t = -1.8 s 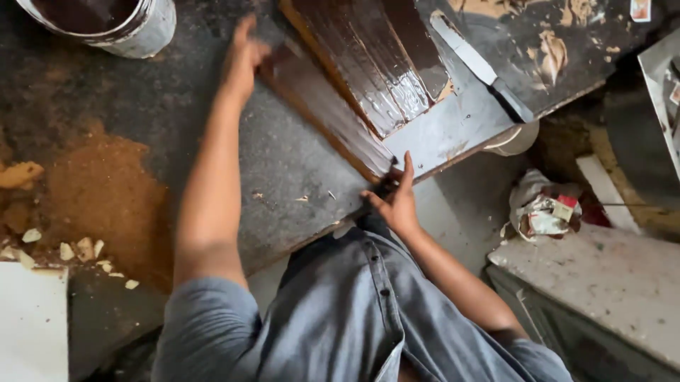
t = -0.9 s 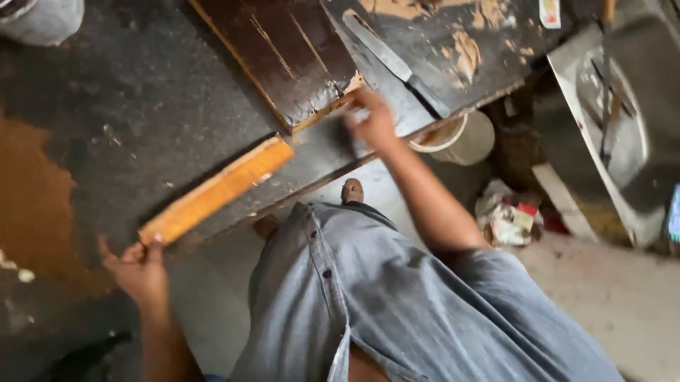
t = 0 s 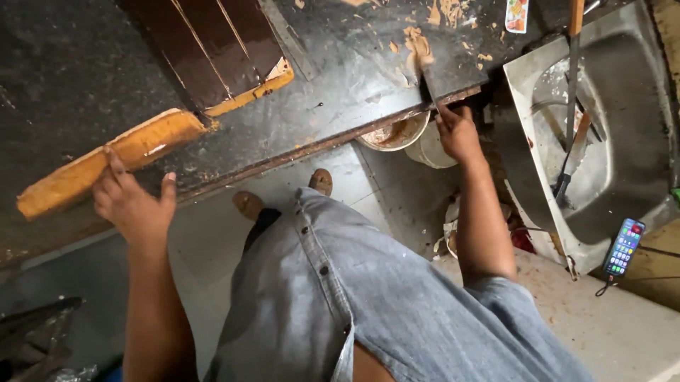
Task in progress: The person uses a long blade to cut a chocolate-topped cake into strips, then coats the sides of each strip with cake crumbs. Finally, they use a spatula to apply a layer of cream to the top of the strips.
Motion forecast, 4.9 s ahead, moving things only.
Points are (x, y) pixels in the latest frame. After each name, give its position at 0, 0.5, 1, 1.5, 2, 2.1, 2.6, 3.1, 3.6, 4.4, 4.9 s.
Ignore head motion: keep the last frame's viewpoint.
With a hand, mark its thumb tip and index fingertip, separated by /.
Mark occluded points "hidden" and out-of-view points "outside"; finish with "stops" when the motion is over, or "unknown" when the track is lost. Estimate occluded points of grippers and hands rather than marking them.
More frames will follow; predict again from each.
chocolate-topped cake strip: (112, 161) (121, 157) (151, 128) (123, 134) (107, 141) (104, 145) (101, 139) (116, 132) stops
black-handled metal spatula: (433, 93) (365, 149) (266, 158) (258, 115) (209, 123) (194, 169) (151, 164) (197, 157) (155, 193) (185, 172) (130, 189)
left hand: (175, 177)/(107, 153) (61, 205)/outside (95, 179)/(73, 159) (84, 178)/(72, 160) (81, 185)/(72, 165) (80, 183)/(73, 163) (84, 176)/(80, 159) (80, 177)/(79, 161) (62, 182)/(63, 168) (62, 184)/(61, 168) (49, 184)/(52, 168)
right hand: (437, 119)/(439, 104) (375, 159)/(371, 162) (275, 180)/(277, 159) (270, 137)/(269, 119) (215, 151)/(216, 132) (210, 190)/(215, 175) (170, 181)/(164, 163) (202, 174)/(200, 160) (180, 211)/(180, 195) (197, 187)/(192, 170) (157, 206)/(146, 185)

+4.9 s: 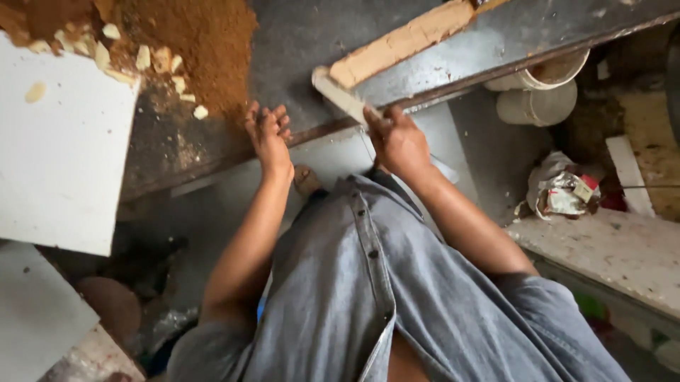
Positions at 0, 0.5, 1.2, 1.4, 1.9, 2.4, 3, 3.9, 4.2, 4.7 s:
black-handled metal spatula: (363, 114) (414, 89) (468, 61) (383, 110) (427, 80) (426, 49) (342, 101) outside outside outside
left hand: (268, 116)/(258, 104) (274, 114)/(265, 103) (265, 125)/(256, 117) (269, 124)/(258, 115) (261, 118)/(255, 110) (266, 109)/(260, 100) (263, 109)/(253, 97) (276, 101)/(253, 98) (196, 101)/(177, 100) (164, 95)/(137, 92)
right hand: (374, 134)/(367, 113) (419, 102)/(413, 80) (463, 83)/(459, 62) (404, 123)/(393, 99) (425, 96)/(447, 88) (415, 75)/(425, 57) (353, 120)/(346, 98) (573, 3)/outside outside (142, 37)/(129, 3)

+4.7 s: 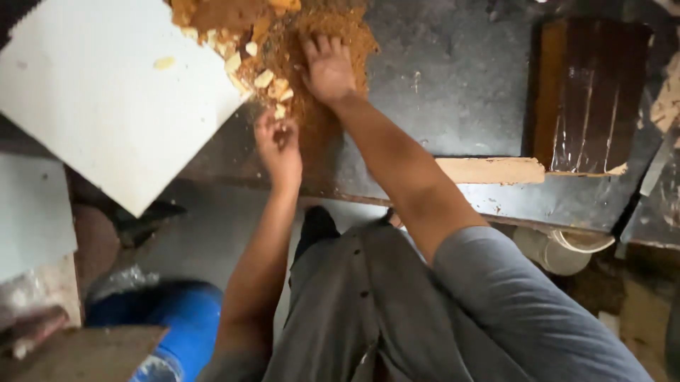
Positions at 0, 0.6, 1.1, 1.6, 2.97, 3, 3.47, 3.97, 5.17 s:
chocolate-topped cake strip: (467, 170) (467, 170) (467, 170) (467, 170) (460, 157) (460, 156) (450, 120) (450, 120) (421, 133)
left hand: (294, 124)/(274, 110) (321, 129)/(311, 115) (375, 148)/(368, 133) (372, 144)/(368, 130) (363, 157)/(351, 128) (360, 152)/(350, 122) (331, 157)/(315, 129) (307, 155)/(289, 128) (411, 89)/(377, 94)
right hand: (299, 66)/(307, 39) (368, 77)/(357, 79) (552, 167)/(538, 158) (406, 206)/(423, 169) (517, 158)/(515, 153) (517, 155)/(515, 150) (488, 179)/(524, 172) (337, 147)/(374, 124) (479, 111)/(490, 114)

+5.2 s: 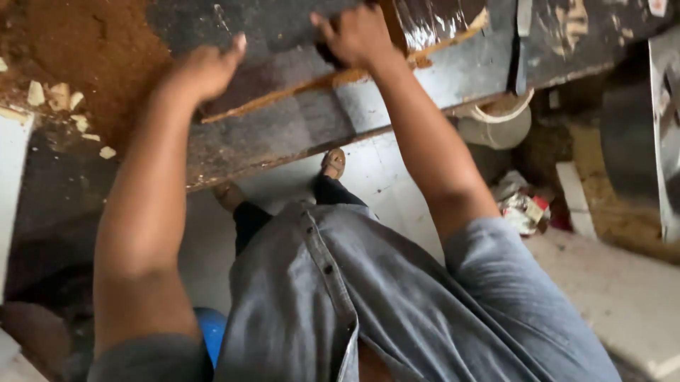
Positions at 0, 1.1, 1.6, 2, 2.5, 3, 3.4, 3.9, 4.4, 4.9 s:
chocolate-topped cake strip: (283, 81) (277, 111) (256, 109) (256, 109) (256, 109) (256, 109) (256, 109) (256, 109) (311, 120) (334, 92)
black-handled metal spatula: (523, 32) (541, 6) (562, 51) (637, 1) outside (559, 75) (596, 95) (586, 80) (452, 149) (351, 156)
left hand: (242, 40)/(224, 62) (407, 123)/(386, 86) (479, 100)/(471, 55) (509, 79)/(499, 27) (495, 83)/(479, 35) (499, 95)/(493, 41) (503, 107)/(495, 54) (497, 141)/(498, 84) (296, 158)/(282, 137) (255, 132)/(248, 116)
right hand: (321, 29)/(339, 26) (525, 34)/(542, 11) (548, 83)/(573, 42) (615, 10)/(628, 7) outside (548, 84)/(541, 86) (576, 121)/(575, 104) (573, 114)/(574, 96) (454, 168)/(451, 148) (368, 178)/(365, 159)

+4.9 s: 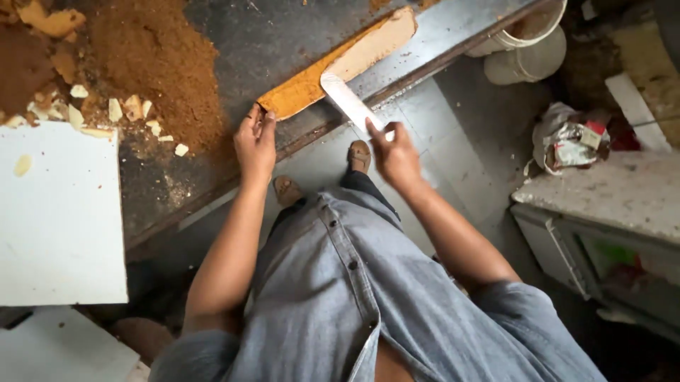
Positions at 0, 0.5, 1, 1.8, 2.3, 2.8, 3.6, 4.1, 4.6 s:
chocolate-topped cake strip: (336, 65) (332, 66) (350, 61) (359, 61) (291, 106) stops
black-handled metal spatula: (363, 118) (368, 99) (320, 121) (378, 97) outside (445, 33) stops
left hand: (270, 117)/(260, 105) (263, 112)/(256, 103) (258, 103)/(272, 101) (231, 107)/(278, 102) (146, 152)/(171, 145) (68, 158)/(60, 147) (113, 187)/(119, 165) (142, 161)/(169, 135) (152, 156)/(175, 134)
right hand: (385, 137)/(378, 118) (390, 118)/(381, 96) (345, 143)/(336, 122) (384, 122)/(374, 97) outside (168, 61)/(160, 49) (155, 88)/(151, 94) (309, 85)/(315, 56) (267, 138)/(268, 92)

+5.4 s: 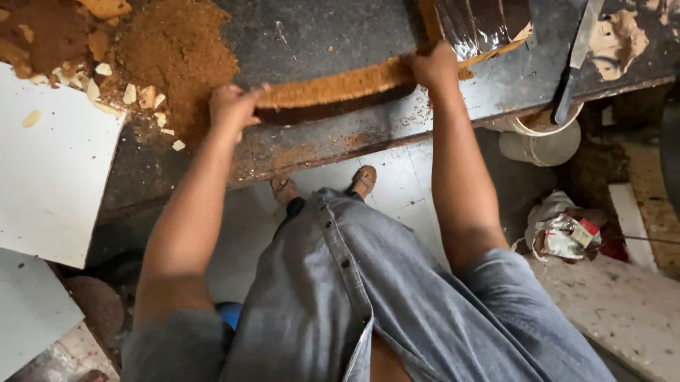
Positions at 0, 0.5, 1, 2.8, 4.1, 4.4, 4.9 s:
chocolate-topped cake strip: (335, 93) (320, 55) outside stops
left hand: (262, 86)/(252, 99) outside/(238, 7) (314, 29)/outside outside (63, 160)/(77, 110) (168, 109)/(157, 67) (288, 39)/(287, 23)
right hand: (409, 54)/(421, 53) (412, 78)/(398, 94) (393, 98)/(392, 99) outside (288, 90)/(312, 62) (189, 68)/(187, 58) (436, 70)/(486, 64)

